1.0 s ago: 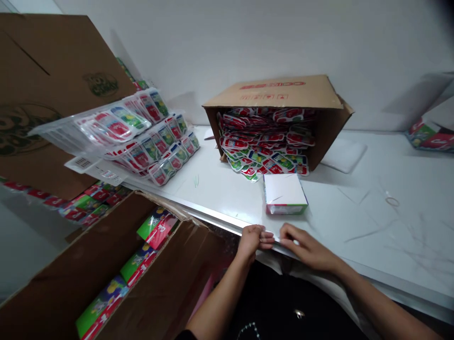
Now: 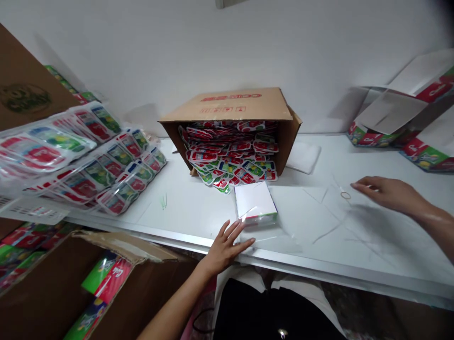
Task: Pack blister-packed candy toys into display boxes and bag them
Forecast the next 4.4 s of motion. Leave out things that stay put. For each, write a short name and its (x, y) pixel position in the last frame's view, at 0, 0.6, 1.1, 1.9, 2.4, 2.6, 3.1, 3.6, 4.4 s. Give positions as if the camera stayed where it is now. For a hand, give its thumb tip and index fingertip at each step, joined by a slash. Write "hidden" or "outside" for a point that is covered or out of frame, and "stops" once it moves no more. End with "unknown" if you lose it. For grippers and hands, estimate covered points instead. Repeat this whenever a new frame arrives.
left hand: (237, 244)/(253, 240) (245, 243)/(253, 232) (244, 237)/(250, 230) (236, 222)/(239, 216) (235, 216)/(237, 218) (234, 215)/(237, 220) (230, 215)/(234, 229) stops
right hand: (351, 188)/(352, 188) (290, 225)/(277, 230) (286, 231)/(277, 233) (283, 215)/(279, 220) (284, 213)/(282, 218) (284, 213)/(281, 218) (287, 212)/(284, 214) (284, 216)/(282, 210) (281, 206)/(282, 209)

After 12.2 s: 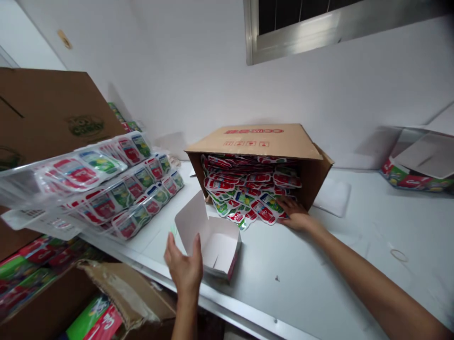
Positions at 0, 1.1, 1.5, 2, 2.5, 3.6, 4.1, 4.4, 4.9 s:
stack of red and green candy packets: hidden (258, 245) (267, 250) (274, 259) (278, 268) (280, 266) (280, 275) (279, 271) (276, 264)

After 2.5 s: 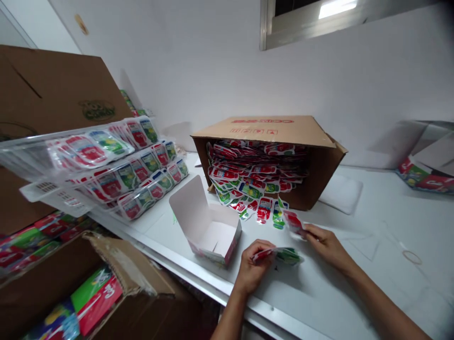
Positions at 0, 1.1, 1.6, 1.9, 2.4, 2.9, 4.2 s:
left hand: (275, 256)/(274, 254) (275, 258)/(267, 244) (278, 265)/(269, 251) (278, 264)/(274, 258) (272, 255)/(259, 233) (278, 265)/(275, 256) (277, 268)/(275, 252)
right hand: (301, 235)/(291, 231) (299, 235)/(300, 248) (290, 236)/(282, 234) (284, 174)/(283, 177) (297, 238)/(292, 246) (280, 171)/(277, 171) (272, 172)/(266, 169)

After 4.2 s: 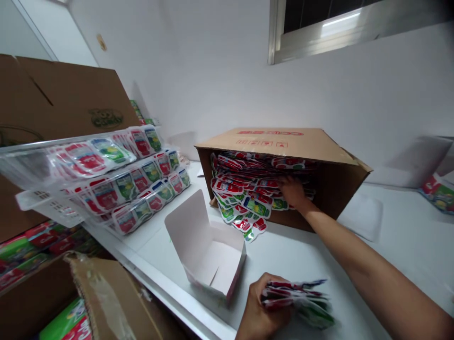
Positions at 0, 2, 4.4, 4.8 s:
stack of red and green candy packets: (297, 299) (302, 296) (308, 306) (308, 304)
left hand: (295, 315)/(291, 291) (299, 313)/(279, 268) (300, 324)/(285, 277) (303, 330)/(293, 285)
right hand: (282, 187)/(275, 184) (315, 272)/(304, 272) (327, 269)/(300, 287) (297, 210)/(288, 199)

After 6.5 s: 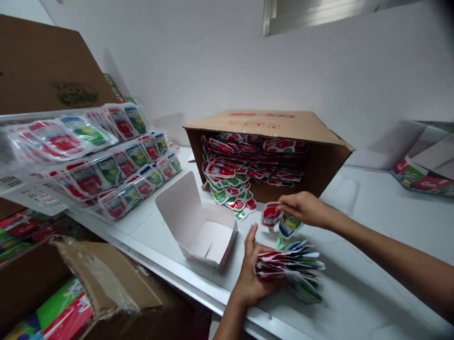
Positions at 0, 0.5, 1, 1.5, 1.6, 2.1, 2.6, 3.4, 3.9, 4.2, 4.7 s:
stack of red and green candy packets: (291, 267) (293, 273) (294, 274) (297, 274) (296, 274) (296, 275) (295, 273) (294, 270) (295, 270) (295, 272) (292, 270)
single red and green candy packet: (281, 218) (288, 218) (283, 231) (277, 237) (279, 239) (298, 218) (340, 221) (379, 214) (408, 224) stops
small green plastic stick: hidden hidden hidden hidden hidden (288, 227) (288, 227) (288, 227) (288, 227) (289, 230) (304, 231)
left hand: (286, 286)/(276, 256) (287, 295)/(281, 261) (288, 295)/(282, 261) (288, 297)/(282, 262) (289, 298)/(283, 263) (290, 296)/(284, 263) (286, 291)/(283, 261) (287, 287)/(284, 261) (289, 287)/(285, 260) (289, 291)/(283, 260) (286, 286)/(283, 260)
right hand: (279, 209)/(280, 213) (289, 206)/(293, 214) (289, 223)/(290, 215) (285, 248)/(279, 235) (284, 250)/(279, 239) (294, 223)/(297, 218) (337, 209)/(340, 206) (383, 199)/(386, 199) (325, 233)/(320, 231) (296, 225)/(291, 227) (321, 235)/(316, 234)

